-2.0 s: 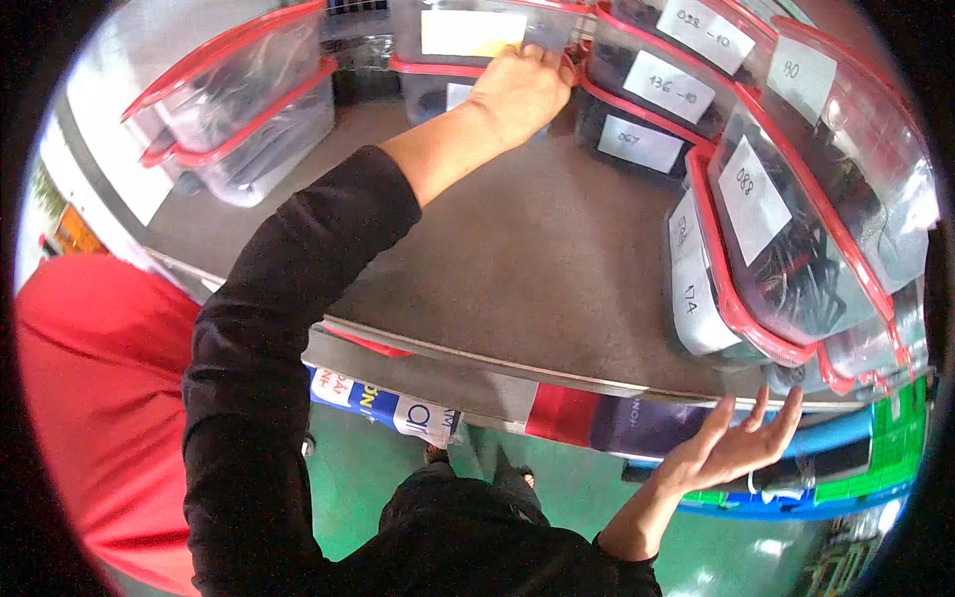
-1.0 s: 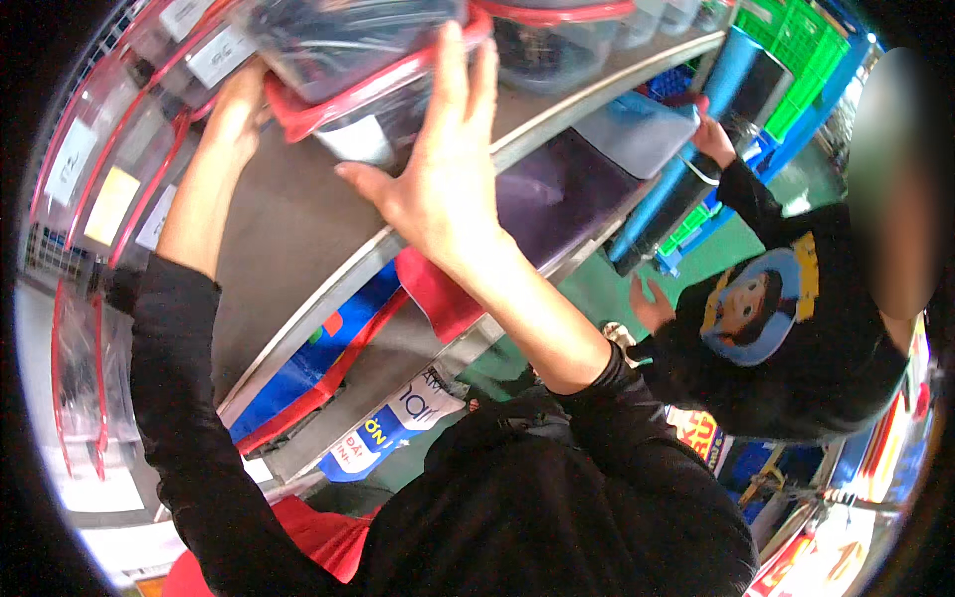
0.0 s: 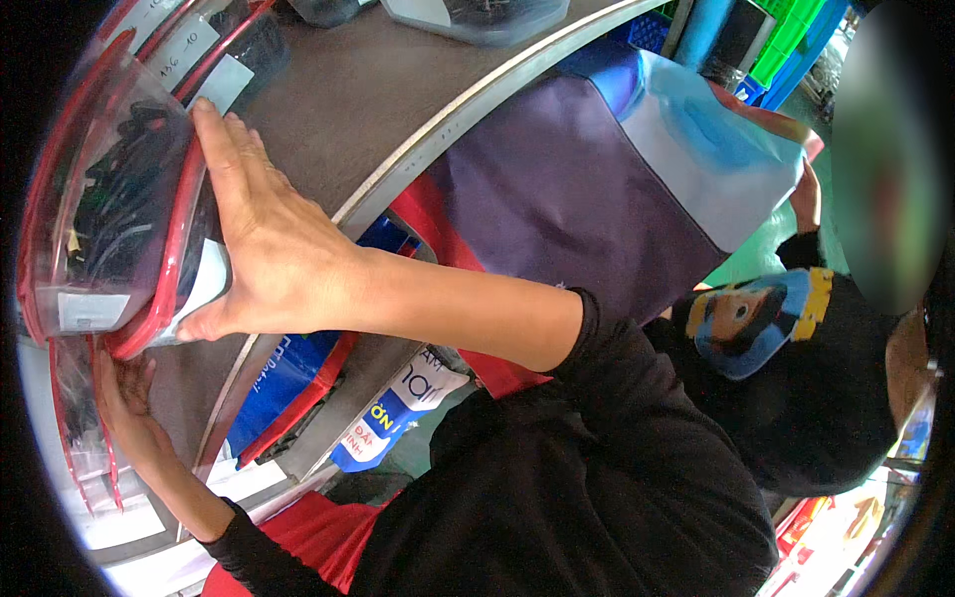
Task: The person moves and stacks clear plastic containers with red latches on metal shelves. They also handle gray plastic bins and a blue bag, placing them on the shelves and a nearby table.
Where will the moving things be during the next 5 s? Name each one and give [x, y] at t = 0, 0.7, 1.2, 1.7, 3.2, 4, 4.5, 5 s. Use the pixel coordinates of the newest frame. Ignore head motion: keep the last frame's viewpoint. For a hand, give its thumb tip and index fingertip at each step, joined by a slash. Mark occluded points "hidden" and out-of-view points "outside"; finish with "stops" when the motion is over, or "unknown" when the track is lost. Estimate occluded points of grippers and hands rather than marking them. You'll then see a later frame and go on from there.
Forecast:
stack of clear red-lidded containers labeled 130, 088, 174: [119, 209] [148, 223] [184, 205] stops
left hand: [99, 360]/[101, 337] [134, 384]/[116, 364] [131, 361]/[120, 335] [122, 357]/[111, 332] [117, 352]/[112, 334] [127, 361]/[114, 342] [115, 361]/[109, 343] [117, 359]/[113, 341]
right hand: [205, 329]/[229, 98] [247, 299]/[239, 169] [240, 248]/[247, 168] [223, 245]/[219, 187] [229, 250]/[242, 225] [240, 247]/[255, 231] [250, 248]/[262, 235] [259, 252]/[264, 230]

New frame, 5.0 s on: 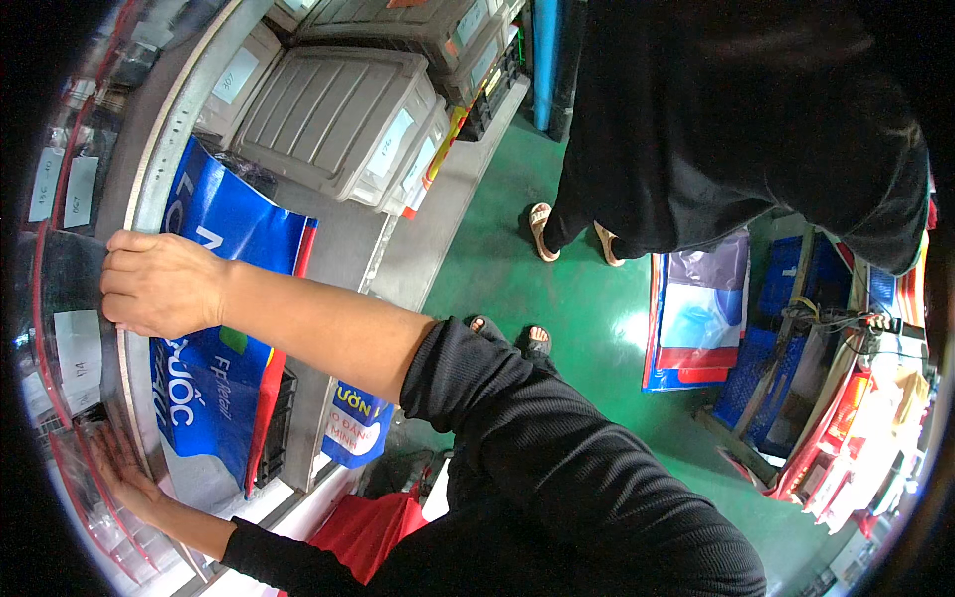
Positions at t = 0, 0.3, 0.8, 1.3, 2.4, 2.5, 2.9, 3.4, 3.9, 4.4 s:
left hand: [94, 453]/[89, 435] [95, 460]/[90, 441] [92, 455]/[89, 437] [94, 456]/[90, 436] [97, 457]/[89, 438] [97, 455]/[87, 436] [102, 465]/[88, 448] [183, 490]/[172, 471] [437, 372]/[443, 349] [449, 384]/[454, 366]
right hand: [129, 332]/[123, 311] [126, 336]/[120, 316] [128, 335]/[120, 317] [123, 335]/[122, 315] [126, 331]/[120, 316] [126, 332]/[121, 315] [129, 333]/[124, 315] [358, 238]/[334, 210] [383, 101]/[400, 134] [386, 99]/[394, 137]

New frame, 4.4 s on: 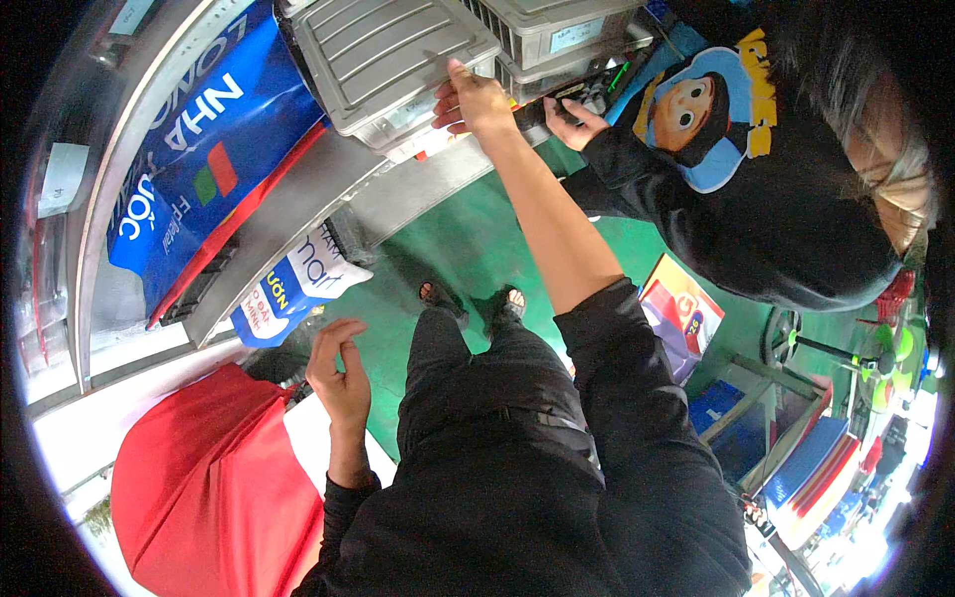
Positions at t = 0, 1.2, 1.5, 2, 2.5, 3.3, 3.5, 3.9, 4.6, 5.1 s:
stacked pair of gray bins with plain ribbed lid: [395, 63] [413, 94] [429, 99] [409, 83] [392, 54] [387, 46] [388, 38] [393, 43] [391, 48] [416, 46]
left hand: [346, 340]/[357, 329] [385, 121]/[363, 86] [389, 112]/[376, 74] [384, 110]/[375, 72] [383, 119]/[372, 81] [421, 96]/[400, 54] [429, 95]/[407, 52] [425, 103]/[404, 52] [277, 106]/[291, 92] [354, 114]/[363, 109]
right hand: [451, 61]/[437, 97] [458, 60]/[468, 82] [472, 46]/[471, 74] [465, 45]/[465, 71] [460, 53]/[445, 100] [483, 38]/[489, 75] [484, 38]/[488, 76] [477, 44]/[486, 80] [515, 56]/[504, 78] [513, 89]/[511, 87]

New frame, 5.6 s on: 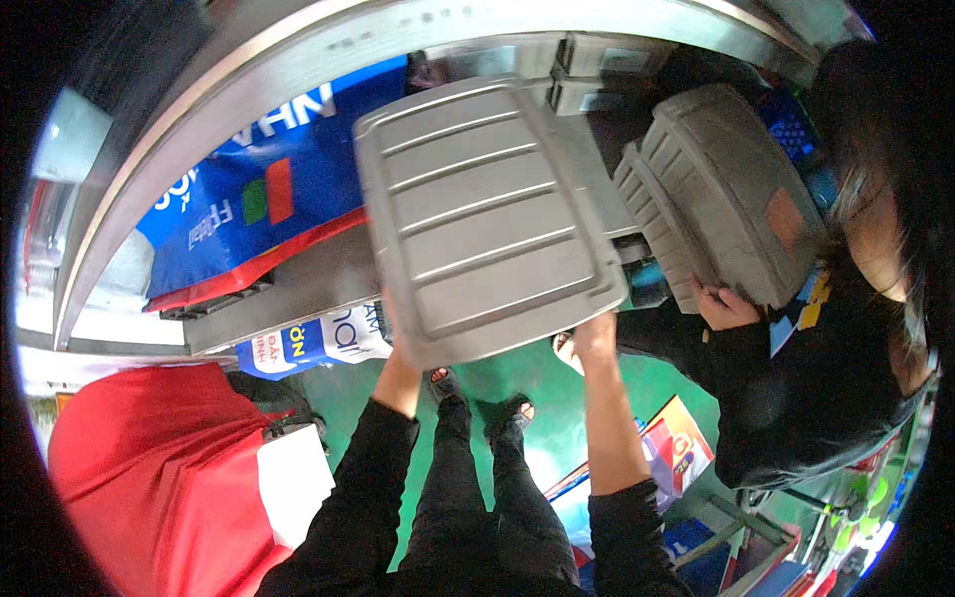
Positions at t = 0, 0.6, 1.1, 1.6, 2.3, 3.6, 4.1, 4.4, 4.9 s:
stacked pair of gray bins with plain ribbed lid: [480, 216] [431, 240] [437, 244] [438, 243] [446, 239] [564, 162] [573, 177] stops
left hand: [402, 271]/[412, 261] [347, 326]/[355, 316] [341, 326]/[349, 315] [343, 324]/[351, 314] [355, 330]/[364, 320] [426, 225]/[436, 221] [451, 310]/[450, 303] [390, 348]/[392, 335] [75, 313]/[46, 274]
right hand: [587, 283]/[584, 265] [546, 286]/[537, 283] [547, 286]/[542, 283] [542, 285]/[538, 282] [542, 288]/[537, 283] [569, 246]/[584, 243] [541, 406]/[536, 389] [591, 466]/[591, 465] [489, 387]/[478, 352]

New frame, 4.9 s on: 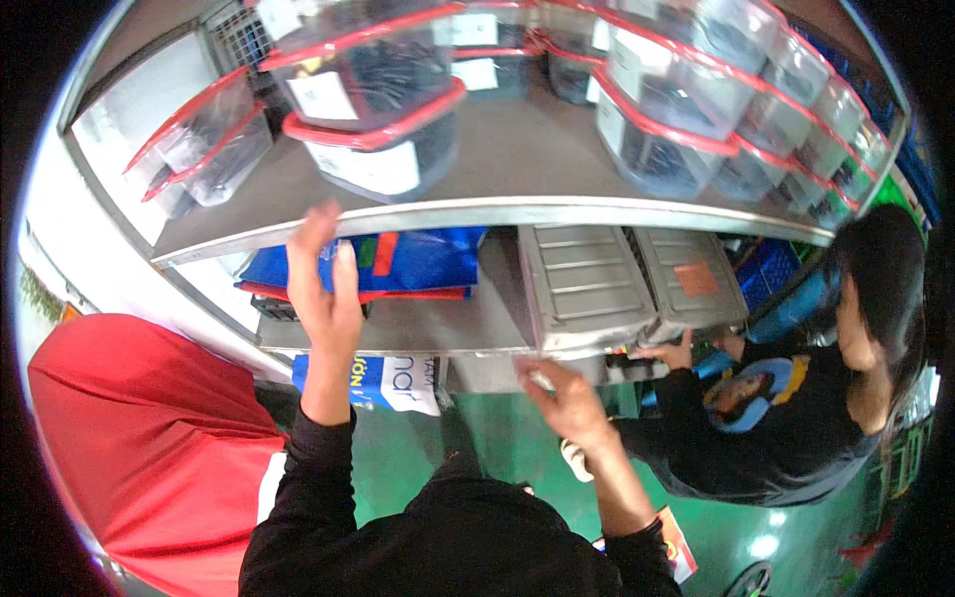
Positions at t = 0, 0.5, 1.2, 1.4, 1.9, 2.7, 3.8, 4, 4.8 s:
stack of clear red-lidded containers labeled 130, 088, 174: [370, 82] [376, 89] [402, 88] [403, 91] [314, 109] [303, 97] stops
stack of clear red-lidded containers labeled 047, 082, 205: [679, 87] [679, 87] [679, 87] [679, 87] [679, 87] [674, 80] [490, 68] stops
stack of clear red-lidded containers labeled 044, 246, 165: [571, 37] [571, 37] [571, 37] [571, 37] [571, 37] [571, 37] [571, 37] [600, 42] [615, 44]
left hand: [345, 244]/[337, 214] [298, 113]/[300, 107] [316, 92]/[353, 88] [315, 89]/[349, 88] [231, 156]/[239, 150] [388, 232]/[391, 197] [453, 201]/[462, 180] [409, 196]/[388, 164] [432, 201]/[415, 172]
right hand: [526, 389]/[525, 368] [380, 181]/[472, 76] [407, 200]/[503, 96] [413, 207]/[505, 95] [361, 198]/[432, 92] [640, 146]/[755, 145] [646, 107]/[659, 95] [654, 82]/[649, 73] [647, 95]/[648, 83]

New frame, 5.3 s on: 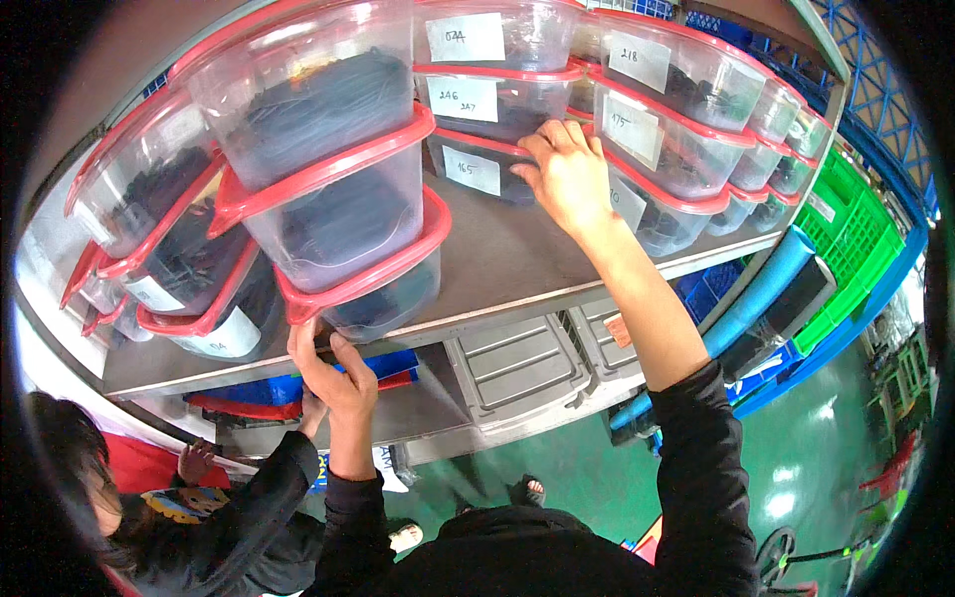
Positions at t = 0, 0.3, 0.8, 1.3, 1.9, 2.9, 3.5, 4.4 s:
stack of clear red-lidded containers labeled 044, 246, 165: [495, 101] [494, 104] [495, 114] [467, 134] [440, 138] [435, 132] [457, 140] [484, 116]
left hand: [334, 337]/[305, 312] [332, 335]/[304, 313] [330, 335]/[304, 311] [305, 343]/[271, 324] [303, 354]/[250, 346] [304, 352]/[255, 344] [294, 346]/[259, 331] [324, 337]/[297, 315]
right hand: [523, 165]/[531, 149] [533, 165]/[547, 144] [487, 187]/[488, 169] [491, 224]/[483, 203] [485, 250]/[488, 204] [477, 246]/[485, 209] [495, 219]/[495, 202] [514, 182]/[529, 159]

